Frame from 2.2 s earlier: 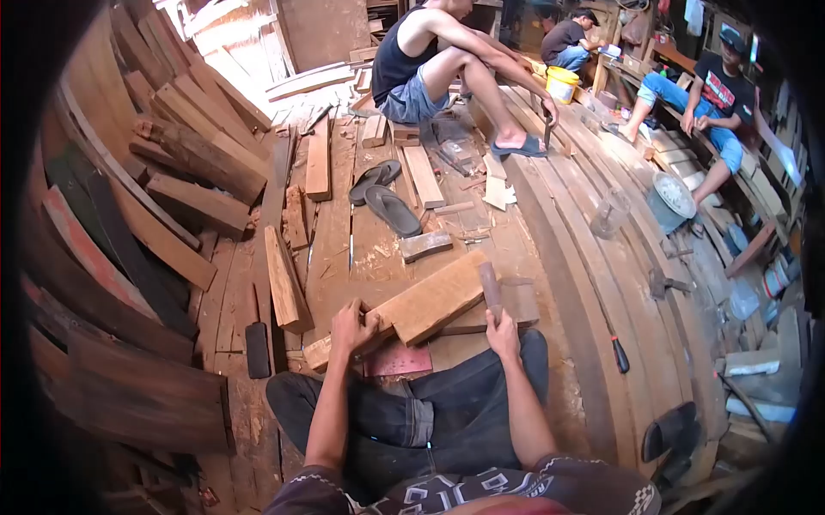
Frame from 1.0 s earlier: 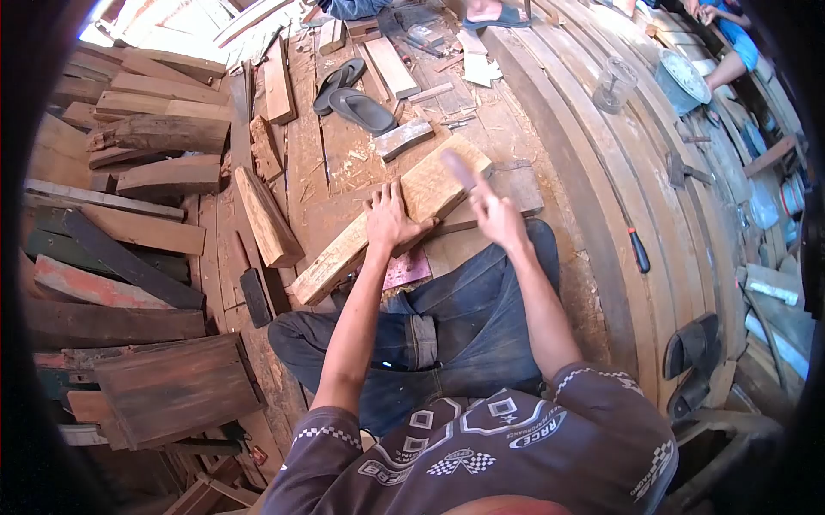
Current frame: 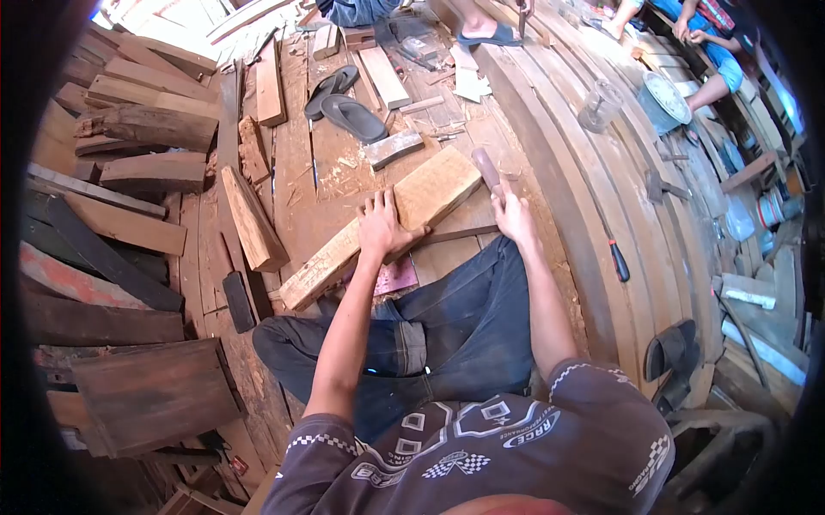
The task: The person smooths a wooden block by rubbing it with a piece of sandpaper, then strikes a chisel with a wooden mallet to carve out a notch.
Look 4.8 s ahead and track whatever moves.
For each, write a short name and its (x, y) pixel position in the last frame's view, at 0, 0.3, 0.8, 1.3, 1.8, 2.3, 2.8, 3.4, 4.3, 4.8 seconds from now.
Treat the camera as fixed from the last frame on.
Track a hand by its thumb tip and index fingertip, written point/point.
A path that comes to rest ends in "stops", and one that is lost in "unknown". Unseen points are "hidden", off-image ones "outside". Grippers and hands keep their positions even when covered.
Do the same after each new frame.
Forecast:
sandpaper-wrapped stick: (489, 173) (480, 174) (466, 181) (459, 195) (466, 187) (480, 181) (482, 181) (461, 193) (464, 201) (477, 185)
right hand: (494, 201)/(502, 178) (489, 203)/(493, 179) (480, 203)/(486, 181) (477, 217)/(481, 193) (478, 215)/(483, 191) (488, 212)/(494, 187) (492, 208)/(499, 184) (477, 218)/(485, 194) (483, 229)/(486, 200) (486, 217)/(493, 195)

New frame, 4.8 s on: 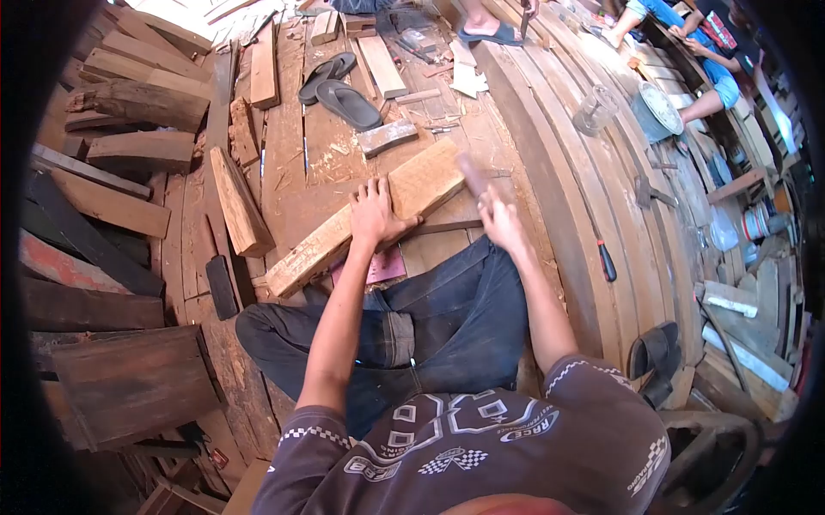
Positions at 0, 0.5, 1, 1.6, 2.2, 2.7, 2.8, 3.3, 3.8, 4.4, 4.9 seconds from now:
sandpaper-wrapped stick: (473, 178) (474, 183) (470, 184) (484, 181) (482, 170) (483, 176) (477, 170) (480, 177) (468, 154) (466, 171) (448, 187)
right hand: (480, 210)/(488, 189) (485, 208)/(492, 185) (480, 213)/(490, 191) (491, 205)/(500, 186) (493, 191)/(500, 171) (493, 200)/(502, 183) (487, 191)/(494, 173) (491, 199)/(496, 179) (479, 170)/(485, 153) (477, 200)/(477, 198) (464, 216)/(468, 202)

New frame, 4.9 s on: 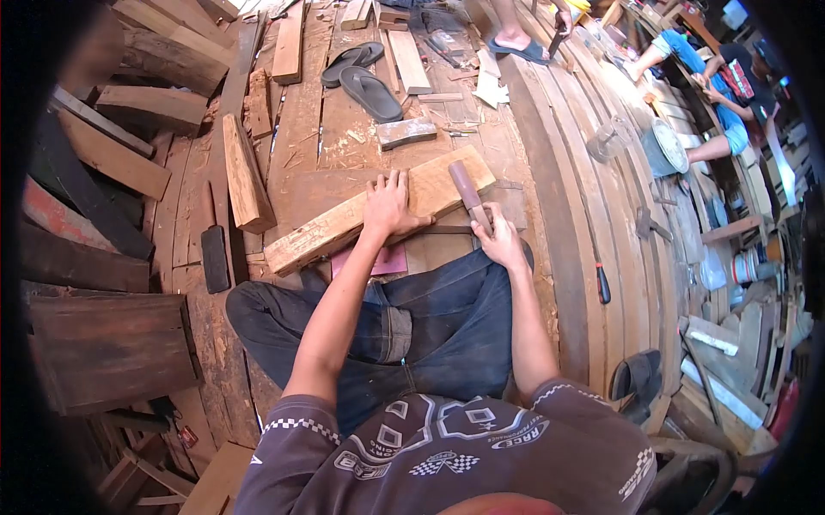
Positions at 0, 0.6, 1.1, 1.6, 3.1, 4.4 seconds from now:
sandpaper-wrapped stick: (467, 191) (448, 200) (472, 178) (488, 172) (464, 172) (474, 158)
right hand: (478, 221)/(483, 208) (465, 228)/(476, 217) (479, 207)/(487, 199) (491, 193)/(499, 192) (474, 197)/(475, 187) (476, 180)/(482, 180)

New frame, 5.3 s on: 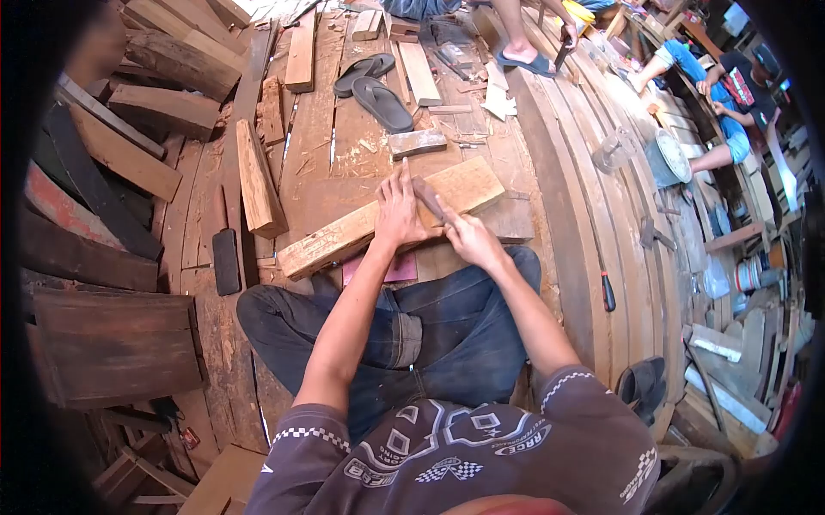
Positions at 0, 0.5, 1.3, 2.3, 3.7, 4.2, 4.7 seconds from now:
sandpaper-wrapped stick: (432, 201) (482, 184) (482, 184) (450, 206) (449, 196) (479, 196) (478, 193)
left hand: (442, 229)/(402, 161) (431, 206)/(399, 165) (428, 201)/(405, 166) (418, 189)/(408, 177) (417, 189)/(410, 178) stops
right hand: (448, 228)/(441, 197) (486, 208)/(487, 180) (491, 208)/(492, 177) (473, 229)/(467, 197) (464, 216)/(455, 185) (484, 231)/(478, 200) (490, 225)/(489, 194)

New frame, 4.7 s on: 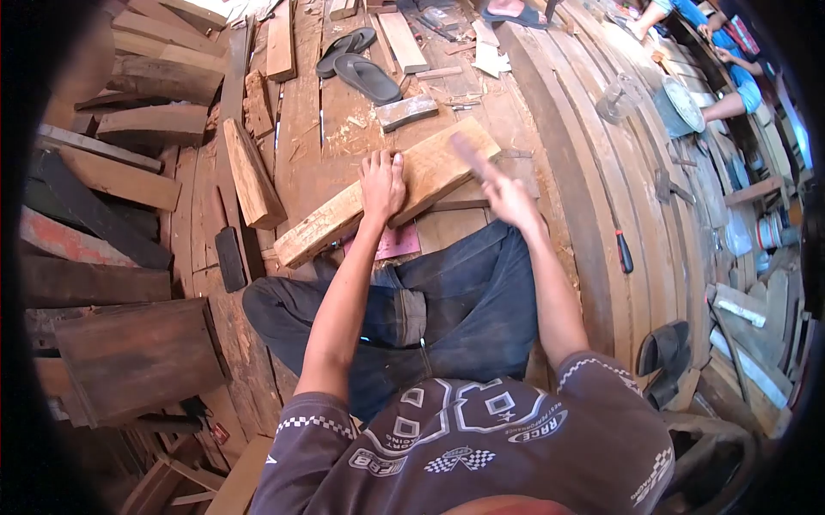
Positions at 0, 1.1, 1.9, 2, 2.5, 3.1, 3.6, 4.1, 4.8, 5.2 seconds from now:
sandpaper-wrapped stick: (469, 156) (445, 173) (469, 167) (433, 205) (455, 181) (449, 179) (423, 179) (386, 202) (407, 178) (456, 156)
left hand: (396, 156)/(393, 153) (400, 158)/(395, 154) (399, 157)/(394, 155) (397, 157)/(394, 155) (371, 154)/(384, 150) (337, 189)/(330, 199) (335, 187)/(328, 199) stops
right hand: (486, 188)/(482, 156) (471, 193)/(461, 160) (474, 205)/(474, 168) (462, 228)/(453, 194) (459, 218)/(455, 182) (457, 216)/(453, 180) (444, 208)/(434, 176) (413, 220)/(399, 188) (427, 206)/(416, 173) (462, 186)/(465, 151)

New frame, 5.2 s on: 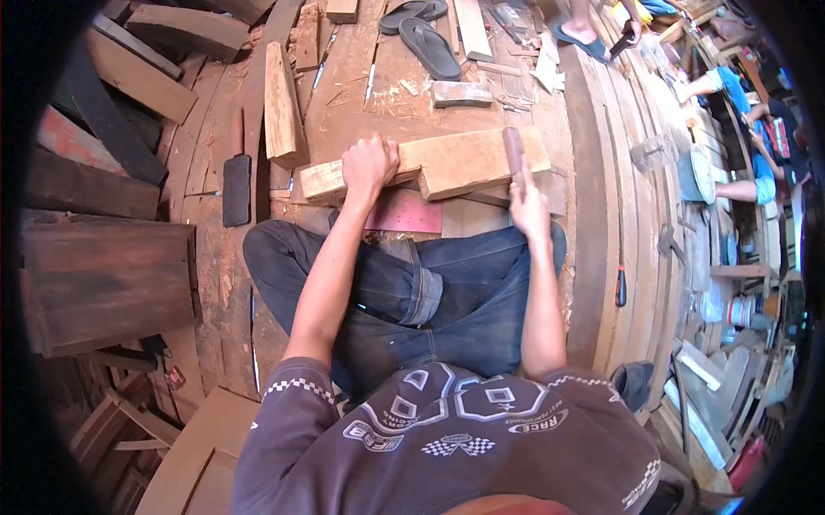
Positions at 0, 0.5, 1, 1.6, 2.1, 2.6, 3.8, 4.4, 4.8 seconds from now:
notched light wooden block: (424, 161) (431, 159) (435, 157) (431, 159) (437, 161) (447, 166) (447, 149) stops
sandpaper-wrapped stick: (516, 156) (507, 162) (550, 154) (529, 148) (519, 172) (456, 173) (464, 152) (415, 137) (409, 134)
left hand: (390, 141)/(376, 150) (394, 138)/(377, 145) (401, 143)/(384, 149) (409, 149)/(389, 150) (408, 142)/(392, 143) (473, 191)/(453, 204) (458, 178)/(438, 172) (418, 162)/(397, 158) (409, 161)/(382, 153)
right hand: (512, 186)/(525, 155) (505, 195)/(517, 159) (545, 176)/(560, 152) (529, 170)/(532, 152) (513, 190)/(525, 158) (468, 221)/(497, 179) (469, 186)/(482, 131) (478, 185)/(500, 131) (479, 185)/(501, 132)

